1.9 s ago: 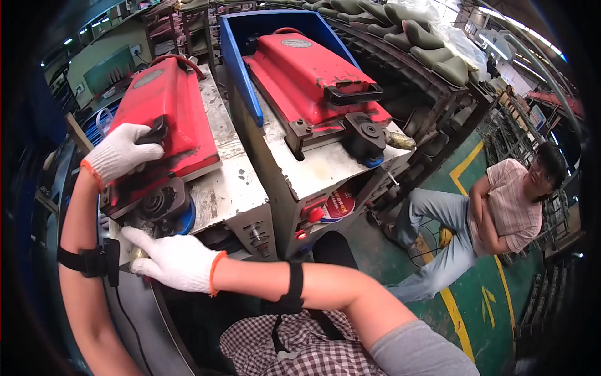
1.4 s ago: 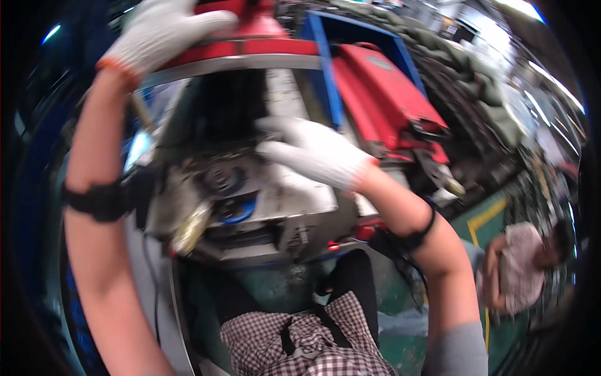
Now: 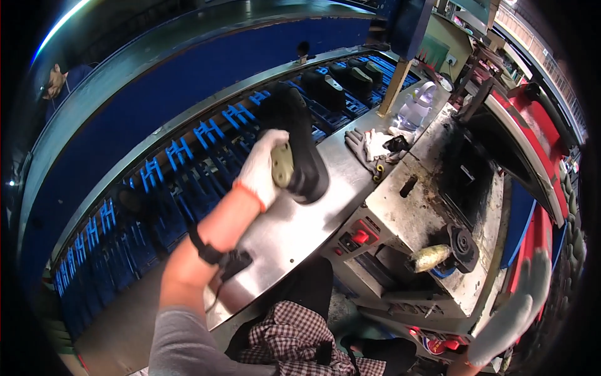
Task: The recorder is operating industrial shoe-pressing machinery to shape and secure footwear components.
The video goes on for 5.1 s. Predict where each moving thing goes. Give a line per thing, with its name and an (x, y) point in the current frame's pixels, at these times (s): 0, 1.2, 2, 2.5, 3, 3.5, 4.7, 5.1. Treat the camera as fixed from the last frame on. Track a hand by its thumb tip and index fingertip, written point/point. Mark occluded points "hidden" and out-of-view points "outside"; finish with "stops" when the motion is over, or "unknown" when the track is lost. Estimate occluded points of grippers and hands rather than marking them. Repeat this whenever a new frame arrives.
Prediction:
red press lid with black handle: (528, 141) (528, 141) (528, 141) (533, 143) (512, 154) (487, 175) (474, 172) (474, 172)
red press lid with black handle: (535, 240) (535, 240) (535, 240) (535, 240) (535, 240) (535, 240) (529, 265) (564, 253)
locking lever with tape-wrapped handle: (437, 256) (437, 256) (437, 256) (437, 256) (437, 256) (433, 252) (466, 270) (466, 270)
black shoe on green last: hidden (139, 202) (496, 258) (473, 181) (484, 193) hidden hidden hidden
left hand: (282, 135)/(296, 135) (134, 198)/(140, 195) (469, 275)/(456, 203) (550, 135)/(549, 97) (547, 164)/(538, 146) (487, 225)/(474, 216) (499, 319)/(516, 308) (555, 286)/(567, 268)
right hand: (535, 297)/(547, 255) (471, 315)/(477, 296) (504, 261)/(490, 227) (460, 165)/(474, 159) (475, 227)/(480, 211) (414, 259)/(395, 234) (490, 360)/(498, 350) (515, 293)/(529, 281)

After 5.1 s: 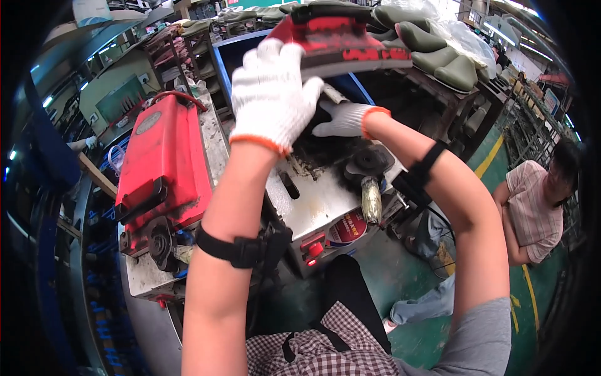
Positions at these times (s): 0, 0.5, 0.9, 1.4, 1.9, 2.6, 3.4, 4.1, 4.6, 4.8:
red press lid with black handle: (162, 164) (162, 164) (162, 164) (162, 164) (162, 164) (162, 164) (172, 150) stops
red press lid with black handle: (329, 39) (326, 18) (309, 25) stops
black shoe on green last: (324, 132) (322, 107) (212, 235) (111, 317) hidden hidden hidden hidden hidden hidden
left hand: (310, 79)/(294, 52) (290, 56)/(245, 19) (217, 296)/(233, 254) (111, 320)/(113, 317) (119, 328)/(110, 317) (121, 201)/(119, 183) (154, 194)/(150, 199) (157, 193)/(150, 201) stops
right hand: (315, 136)/(324, 104) (329, 82)/(324, 106) (283, 246)/(259, 215) (314, 211)/(306, 186) (339, 204)/(330, 181) (330, 179)/(336, 158) (322, 183)/(327, 160) (326, 180)/(331, 159) stops

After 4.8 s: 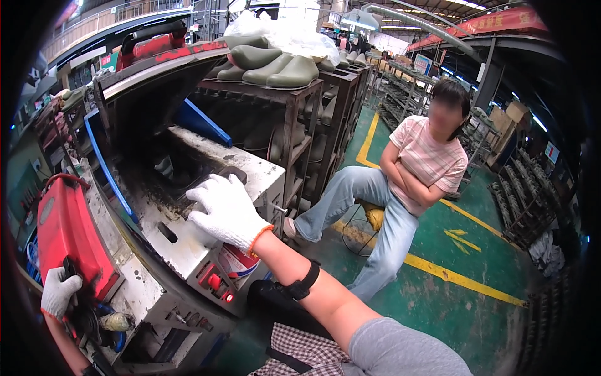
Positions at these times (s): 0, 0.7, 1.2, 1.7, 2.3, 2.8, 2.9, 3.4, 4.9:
red press lid with black handle: (70, 235) (69, 235) (70, 235) (71, 234) (70, 235) (65, 245) (65, 246) (61, 248) (68, 236)
locking lever with tape-wrapped handle: (110, 321) (110, 321) (110, 321) (110, 321) (110, 321) (110, 321) (110, 321) (109, 321) (97, 326)
right hand: (194, 215)/(193, 195) (194, 215)/(193, 195) (195, 215)/(194, 194) (194, 215)/(193, 194) (194, 214)/(193, 195) (195, 212)/(189, 196) (172, 248)/(159, 227) (134, 324)/(117, 331) (107, 325)/(99, 323)

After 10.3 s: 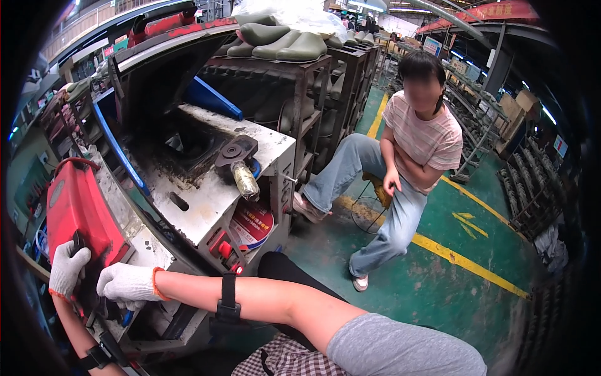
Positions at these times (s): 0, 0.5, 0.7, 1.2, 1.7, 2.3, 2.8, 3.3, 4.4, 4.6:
red press lid with black handle: (80, 213) (79, 215) (77, 214) (63, 219) (31, 180) (35, 185) stops
locking lever with tape-wrapped handle: (105, 303) (100, 311) (100, 311) (107, 321) (107, 334) stops
black shoe on green last: hidden hidden hidden hidden (79, 212) (76, 229) (74, 313) hidden hidden hidden
left hand: (84, 251)/(81, 260) (84, 250)/(81, 259) (85, 251)/(82, 258) (40, 221)/(38, 214) unknown
right hand: (112, 294)/(105, 297) (106, 331)/(97, 313) (107, 331)/(98, 310) (112, 336)/(105, 327) (90, 242)/(98, 232) (81, 262)/(81, 219) (87, 308)/(74, 306) (123, 332)/(97, 305) (129, 280)/(121, 264) (130, 281)/(123, 263)

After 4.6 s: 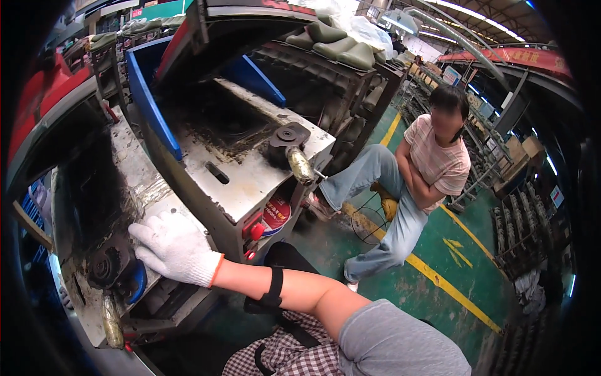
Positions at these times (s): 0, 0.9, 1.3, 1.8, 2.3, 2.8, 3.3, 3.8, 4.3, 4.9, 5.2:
red press lid with black handle: (49, 108) (49, 108) (49, 108) (49, 108) (52, 119) (75, 179) (87, 170) stops
locking lever with tape-wrapped handle: (112, 310) (112, 310) (112, 310) (112, 310) (112, 310) (112, 310) (110, 309) (130, 263) (121, 266) stops
black shoe on green last: hidden hidden (82, 357) (85, 187) (91, 191) hidden hidden hidden hidden hidden hidden
right hand: (143, 251)/(137, 229) (129, 299)/(107, 282) outside/(67, 316) (66, 173)/(75, 161) (67, 204)/(81, 170) (158, 326)/(151, 322) (116, 311)/(103, 327) (162, 250)/(147, 260) (268, 136)/(264, 133) (251, 135)/(247, 137) (252, 135)/(247, 134)

